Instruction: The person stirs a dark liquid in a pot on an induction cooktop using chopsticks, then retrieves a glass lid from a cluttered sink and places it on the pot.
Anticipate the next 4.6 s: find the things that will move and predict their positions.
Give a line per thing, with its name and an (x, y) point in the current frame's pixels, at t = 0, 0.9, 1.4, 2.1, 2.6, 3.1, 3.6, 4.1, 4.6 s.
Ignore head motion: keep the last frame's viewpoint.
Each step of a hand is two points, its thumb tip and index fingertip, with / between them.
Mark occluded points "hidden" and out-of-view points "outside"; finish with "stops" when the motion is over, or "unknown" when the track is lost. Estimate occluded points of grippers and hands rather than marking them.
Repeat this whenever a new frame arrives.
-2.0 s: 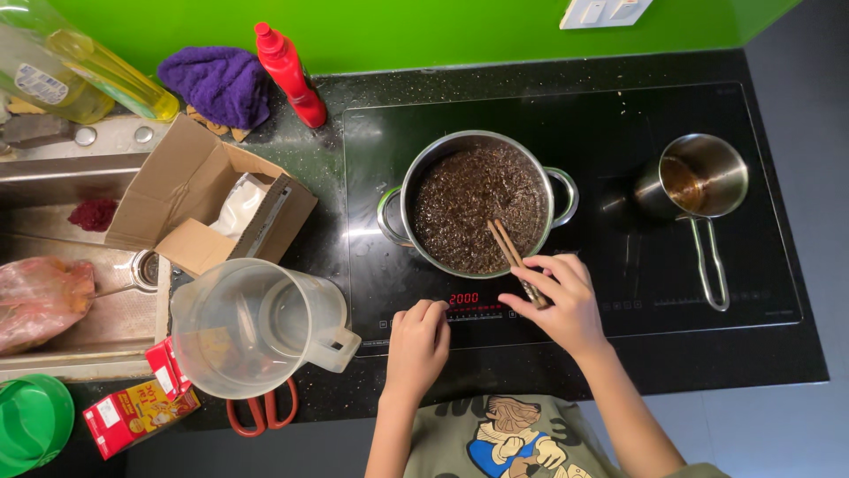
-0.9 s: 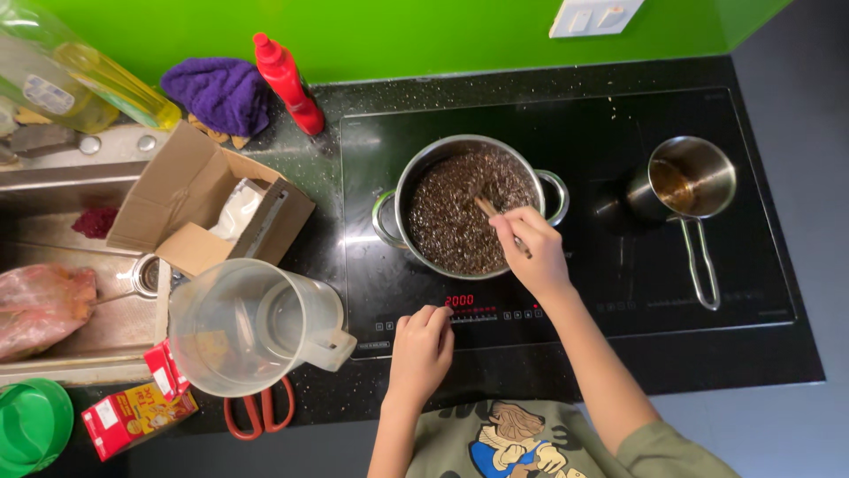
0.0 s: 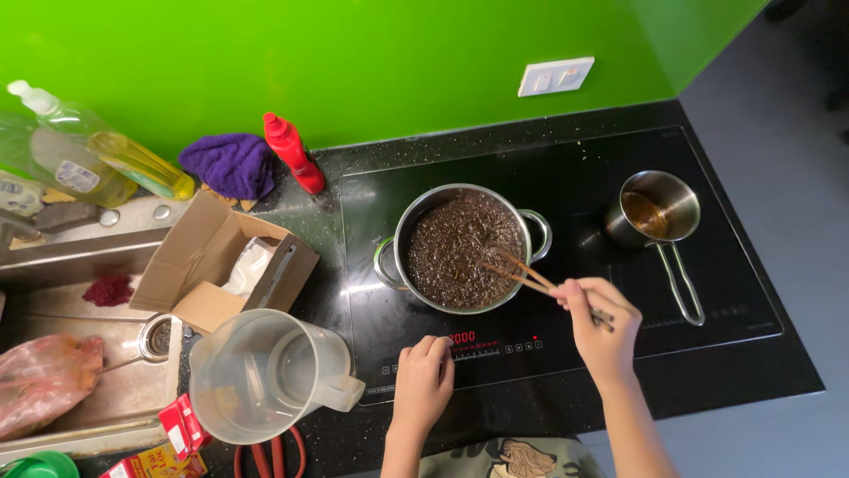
pair of wooden chopsticks: (550, 289) (533, 282) (483, 283) (534, 279) (509, 282) (545, 282) (552, 278) (561, 284) (543, 282)
right hand: (568, 284)/(557, 287) (530, 274)/(526, 282) (489, 280)/(484, 282) (530, 273)/(523, 278) (514, 278)/(508, 282) (558, 271)/(547, 280) (574, 275)/(565, 280) (585, 278)/(572, 284) (549, 288)/(542, 284)

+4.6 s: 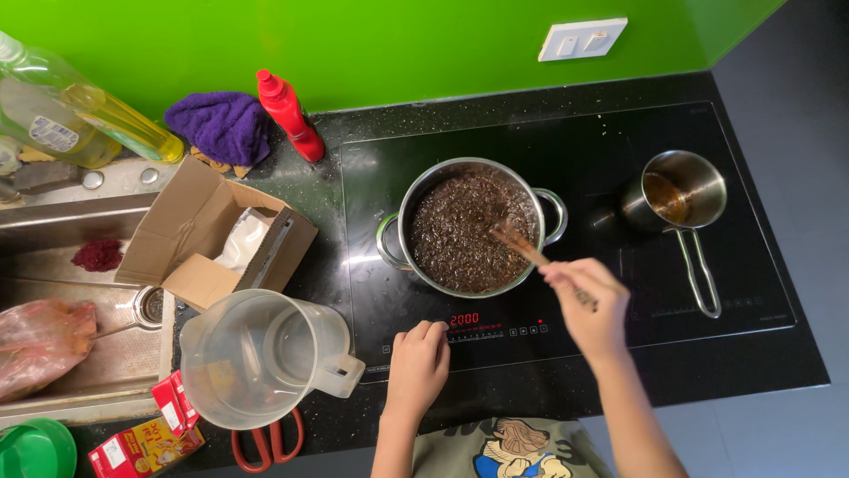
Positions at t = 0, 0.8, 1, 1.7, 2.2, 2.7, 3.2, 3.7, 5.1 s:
pair of wooden chopsticks: (547, 267) (525, 280) (521, 277) (573, 271) (520, 274) (545, 264) (544, 272) (528, 273) (484, 254)
right hand: (553, 274)/(546, 269) (531, 278)/(523, 279) (528, 275)/(522, 270) (602, 265)/(587, 272) (528, 272)/(521, 270) (566, 261)/(554, 268) (564, 275)/(553, 278) (527, 271)/(522, 272) (487, 253)/(481, 246)

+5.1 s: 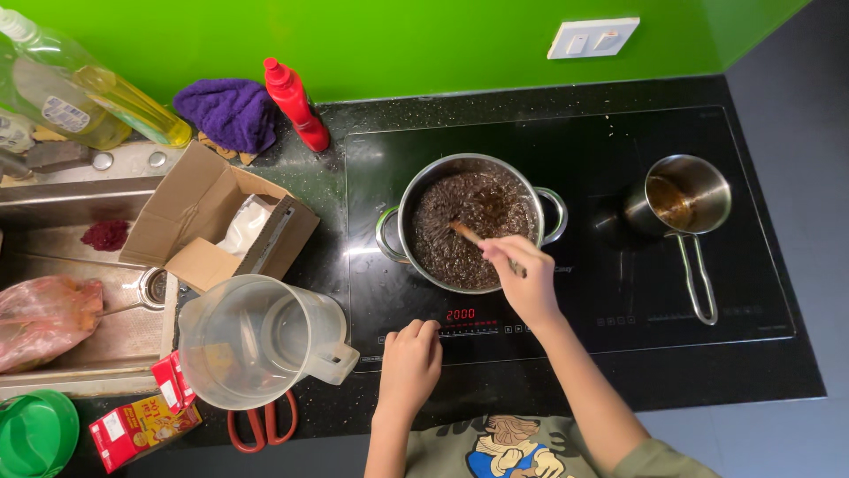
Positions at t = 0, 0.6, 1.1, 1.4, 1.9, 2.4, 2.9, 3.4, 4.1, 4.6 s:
pair of wooden chopsticks: (487, 248) (530, 226) (496, 271) (551, 250) (483, 272) (541, 237) (509, 280) (507, 247) (564, 259) (528, 277)
right hand: (490, 248)/(484, 241) (538, 220)/(530, 223) (506, 259)/(497, 266) (552, 237)/(545, 246) (485, 266)/(479, 273) (542, 225)/(535, 237) (514, 271)/(510, 287) (507, 242)/(499, 245) (601, 248)/(579, 260) (526, 280)/(526, 273)

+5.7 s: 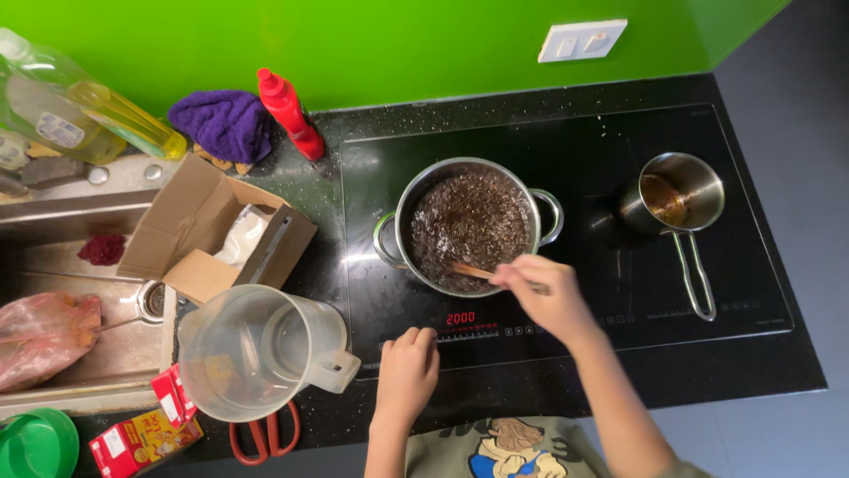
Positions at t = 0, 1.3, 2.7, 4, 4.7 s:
pair of wooden chopsticks: (499, 279) (528, 297) (541, 284) (492, 268) (554, 272)
left hand: (434, 346)/(434, 339) (423, 323)/(404, 289) (391, 316)/(374, 283) (395, 316)/(385, 287) (398, 320)/(389, 291)
right hand: (502, 271)/(496, 277) (532, 290)/(524, 292) (586, 279)/(564, 289) (500, 261)/(486, 260) (581, 269)/(555, 266)

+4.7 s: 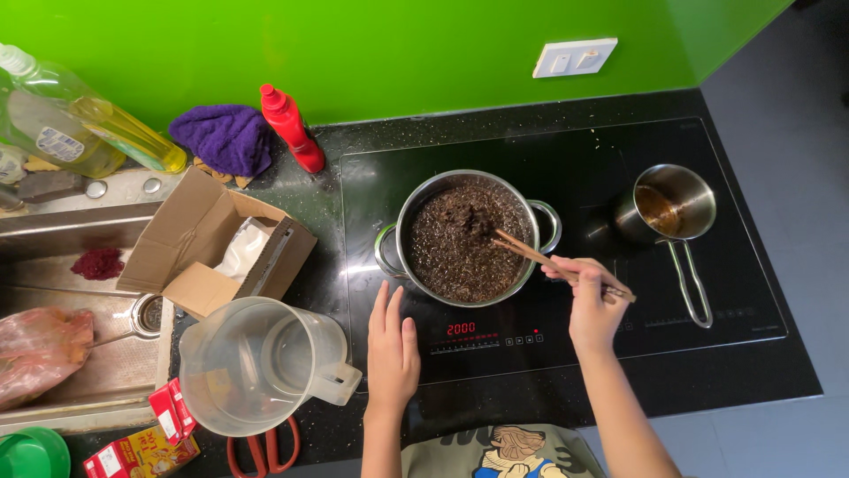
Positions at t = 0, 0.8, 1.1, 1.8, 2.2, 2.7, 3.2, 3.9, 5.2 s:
pair of wooden chopsticks: (560, 267) (542, 276) (544, 275) (489, 274) (526, 267) (500, 286) (486, 265) (540, 262) (561, 274)
left hand: (407, 318)/(398, 290) (408, 319)/(401, 292) (407, 321)/(400, 295) (409, 321)/(402, 296) (409, 320)/(404, 295) (412, 322)/(407, 298) (412, 323)/(407, 299) (414, 323)/(408, 299) (490, 244)/(469, 206)
right hand: (585, 263)/(560, 261) (556, 267)/(541, 268) (563, 268)/(549, 271) (488, 290)/(481, 280) (523, 280)/(518, 271) (509, 299)/(503, 291) (480, 283)/(476, 273) (540, 265)/(534, 257) (563, 270)/(555, 269)

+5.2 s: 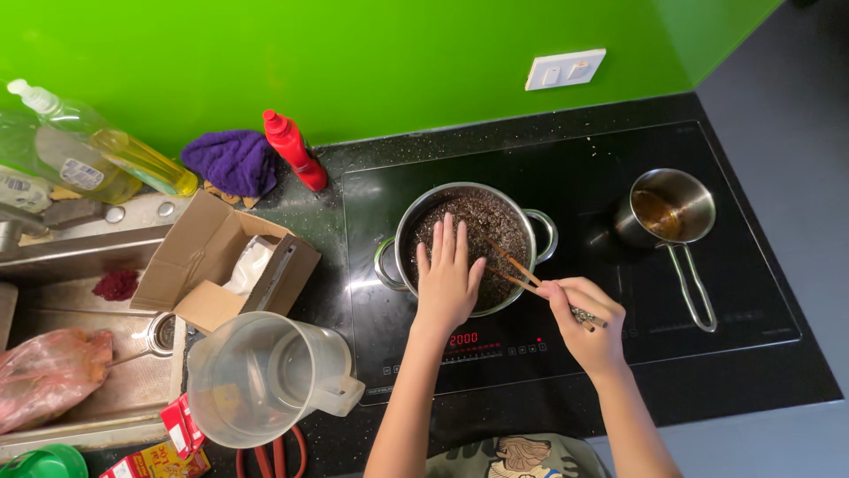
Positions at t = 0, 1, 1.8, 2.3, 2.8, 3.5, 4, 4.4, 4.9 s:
pair of wooden chopsticks: (547, 291) (539, 283) (519, 267) (481, 277) (475, 289) (390, 241) (390, 241) hidden hidden
left hand: (480, 259)/(459, 222) (397, 324)/(393, 317) (395, 327)/(394, 318) (394, 328)/(392, 321) (394, 327)/(391, 318) (385, 365)/(377, 352) outside outside outside
right hand: (550, 286)/(543, 285) (542, 290)/(544, 279) (534, 265)/(528, 263) (483, 289)/(477, 277) (464, 305)/(469, 281) (450, 332)/(464, 284) outside/(315, 403) outside outside

